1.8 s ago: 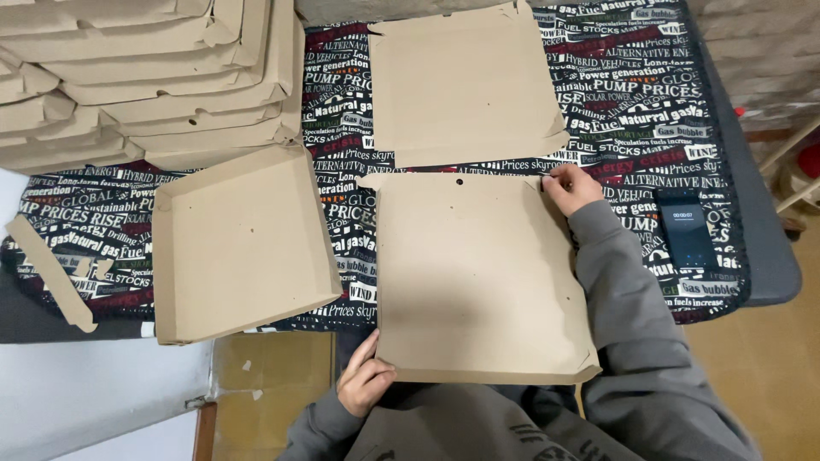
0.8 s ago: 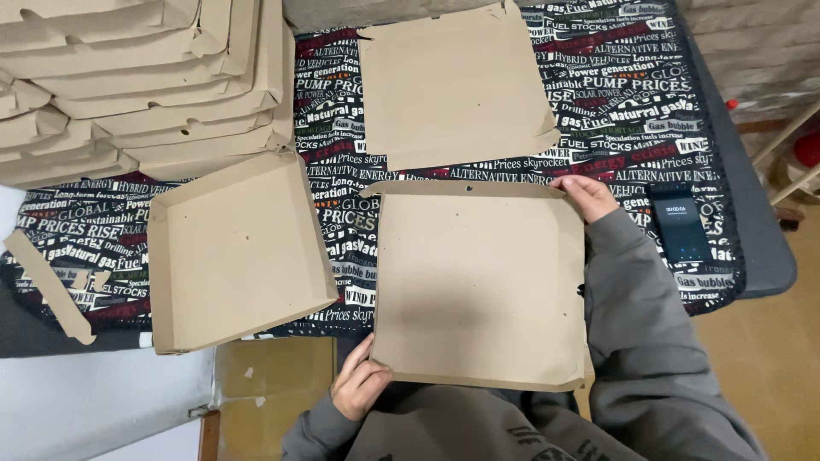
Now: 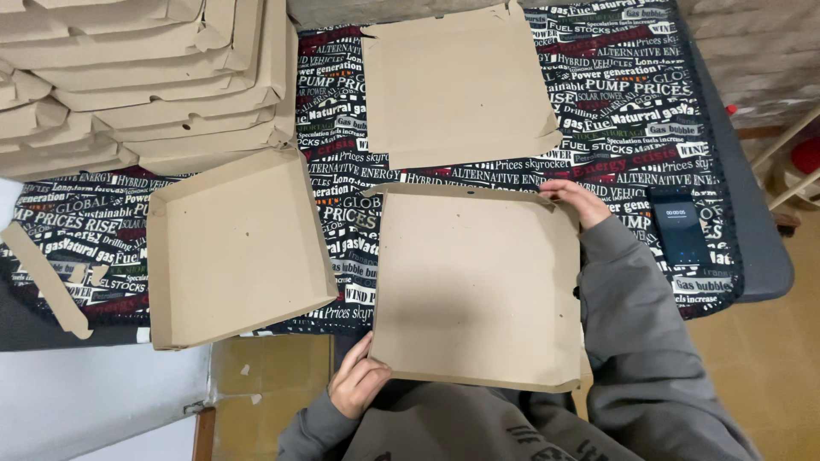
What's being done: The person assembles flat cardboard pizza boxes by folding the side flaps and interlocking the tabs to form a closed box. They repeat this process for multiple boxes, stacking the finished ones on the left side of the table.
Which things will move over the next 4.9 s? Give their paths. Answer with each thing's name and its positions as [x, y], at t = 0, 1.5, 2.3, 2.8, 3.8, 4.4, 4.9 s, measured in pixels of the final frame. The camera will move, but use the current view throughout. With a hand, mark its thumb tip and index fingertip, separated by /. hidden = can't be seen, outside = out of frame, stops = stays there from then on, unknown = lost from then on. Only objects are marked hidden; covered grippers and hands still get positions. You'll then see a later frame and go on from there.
cardboard pizza box base: [477, 284] [448, 227] [448, 226] [447, 223] [474, 238] stops
left hand: [390, 373]/[387, 372] [496, 328]/[489, 306] [553, 307]/[537, 317] [546, 291]/[537, 297] [379, 159]/[381, 159] [390, 163]/[389, 157] [392, 165]/[391, 157]
right hand: [558, 190]/[541, 185] [552, 288]/[535, 266] [543, 284]/[547, 279] [544, 276]/[537, 276] [566, 283]/[560, 275] stops

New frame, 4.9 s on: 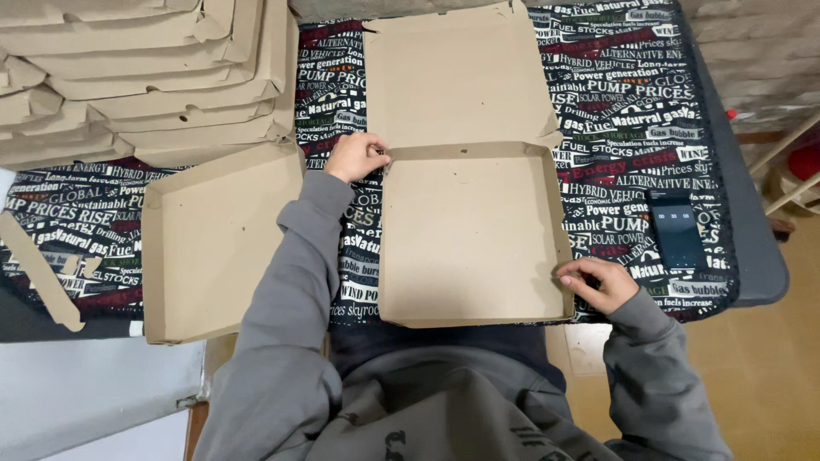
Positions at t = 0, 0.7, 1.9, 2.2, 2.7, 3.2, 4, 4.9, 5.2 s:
cardboard pizza box lid: [228, 241] [228, 241] [228, 241] [234, 239] [227, 225] [481, 145] [462, 233] [463, 223] [462, 231]
left hand: [387, 160]/[387, 152] [386, 169]/[382, 154] [338, 297]/[303, 277] [346, 292]/[325, 284] [264, 295]/[267, 300] [241, 276]/[253, 264] [388, 312]/[368, 294] [357, 308]/[358, 284] [307, 270]/[346, 250]
right hand: [562, 280]/[557, 270] [644, 221]/[664, 201] [630, 235]/[648, 216] [560, 257]/[567, 243] [567, 256]/[568, 243] [580, 271]/[570, 239] [559, 260]/[563, 251] [568, 265]/[565, 250] [567, 276]/[561, 254]

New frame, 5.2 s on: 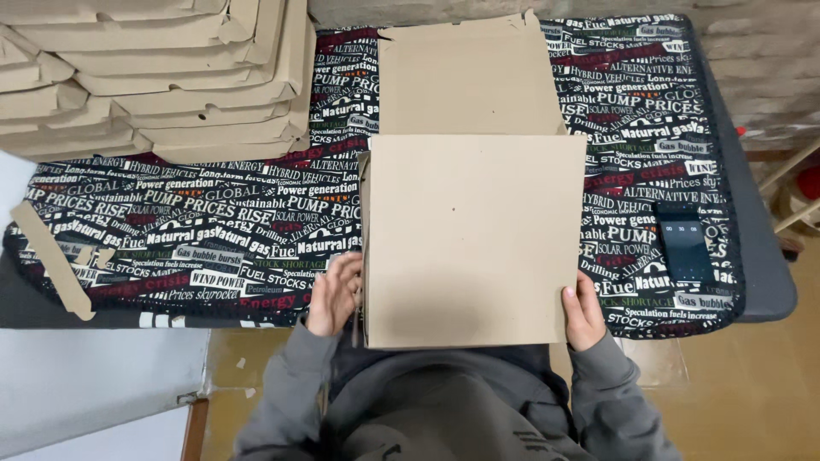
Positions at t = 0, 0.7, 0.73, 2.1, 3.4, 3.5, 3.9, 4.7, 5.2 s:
cardboard pizza box lid: [471, 239] [447, 264] [447, 264] [452, 270] [444, 231] [445, 219] [448, 215] [454, 201] [415, 103]
left hand: [318, 273]/[356, 255] [317, 176]/[331, 159] [316, 176]/[332, 161] [307, 197]/[340, 161] [338, 166]/[344, 169] [341, 154]/[347, 161] [339, 139]/[353, 147] [387, 272]/[356, 228] [343, 217]/[297, 168]
right hand: [574, 288]/[568, 267] [560, 299]/[551, 275] [561, 299]/[552, 275] [563, 292]/[553, 272] [551, 290]/[549, 252] [549, 277]/[551, 235] [543, 247]/[544, 229] [550, 238]/[552, 224] [537, 178]/[534, 137]

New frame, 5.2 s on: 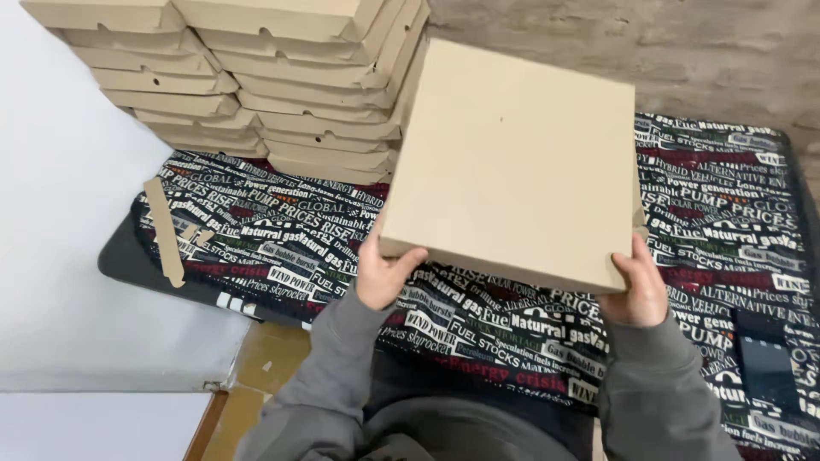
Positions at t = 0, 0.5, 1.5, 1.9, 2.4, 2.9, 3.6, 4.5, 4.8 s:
cardboard pizza box lid: [515, 164] outside outside outside outside outside hidden hidden hidden
cardboard pizza box lid: [556, 157] [556, 157] [556, 157] [556, 157] [547, 155] [540, 209] [494, 276] [480, 267] [478, 268]
left hand: [432, 249]/[401, 198] [218, 31]/[204, 18] outside [459, 182]/[462, 164] [480, 207]/[476, 204] [445, 251]/[449, 244] [402, 322]/[404, 321] [538, 393]/[525, 376] [537, 379]/[517, 375]
right hand: [615, 254]/[618, 216] [426, 16]/outside [407, 59]/[423, 15] [528, 215]/[528, 193] [535, 224]/[535, 215] [539, 267]/[533, 261] [621, 353]/[617, 332] [548, 351]/[547, 346] [542, 349]/[540, 348]

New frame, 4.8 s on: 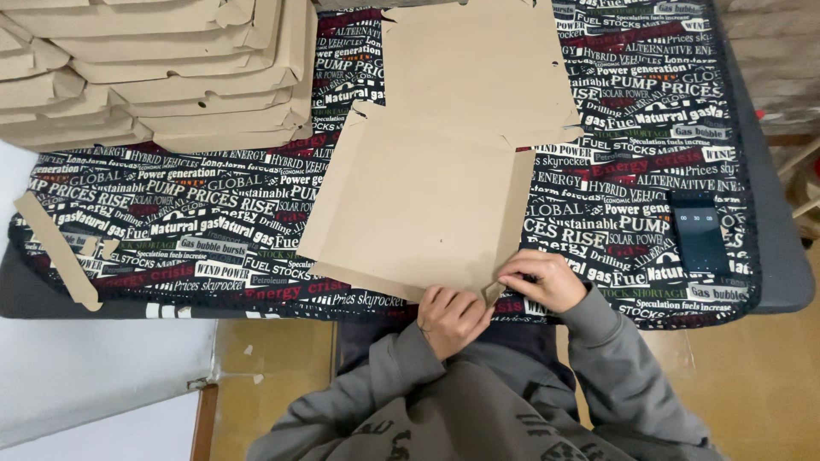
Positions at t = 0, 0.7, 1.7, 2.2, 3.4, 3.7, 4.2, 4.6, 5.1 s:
cardboard pizza box lid: [418, 211] [422, 205] [413, 222] [415, 226] [408, 235] [415, 219] [427, 138] [429, 132] [431, 125]
cardboard pizza box base: [477, 69] [477, 69] [477, 69] [477, 69] [459, 72] [500, 38] outside [439, 187] [431, 280]
left hand: [497, 309]/[478, 310] [494, 304]/[467, 281] [353, 142]/[363, 124] [355, 146]/[363, 131] [319, 239]/[322, 213] [323, 214]/[326, 193] [341, 147]/[339, 134] [314, 152]/[323, 140] [324, 196]/[334, 167]
right hand: [499, 277]/[496, 276] [505, 285]/[500, 275] [384, 114]/[379, 107] [374, 113]/[369, 111] [533, 102]/[551, 95] [577, 70]/[588, 53] [730, 65]/[749, 34] [560, 228]/[566, 204] [554, 194]/[542, 162]

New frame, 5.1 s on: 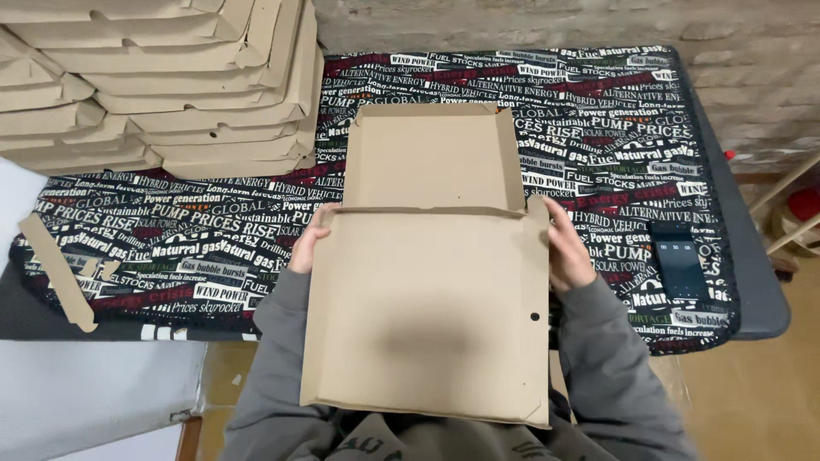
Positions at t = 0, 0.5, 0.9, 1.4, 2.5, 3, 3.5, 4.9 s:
cardboard pizza box base: [429, 311] [427, 311] [425, 317] [420, 319] [421, 320] [419, 319] [424, 321] [424, 171]
left hand: [327, 230]/[337, 202] [322, 219]/[330, 207] [329, 217]/[343, 201] [331, 201]/[332, 204] [335, 217]/[337, 208] [330, 208]/[332, 214] [337, 220]/[339, 208] [328, 237]/[318, 217]
right hand: [543, 231]/[532, 201] [524, 216]/[502, 210] [509, 216]/[492, 211] [500, 223]/[492, 213] [507, 221]/[497, 214] [503, 219]/[493, 212] [502, 217]/[492, 212] [542, 288]/[534, 220]

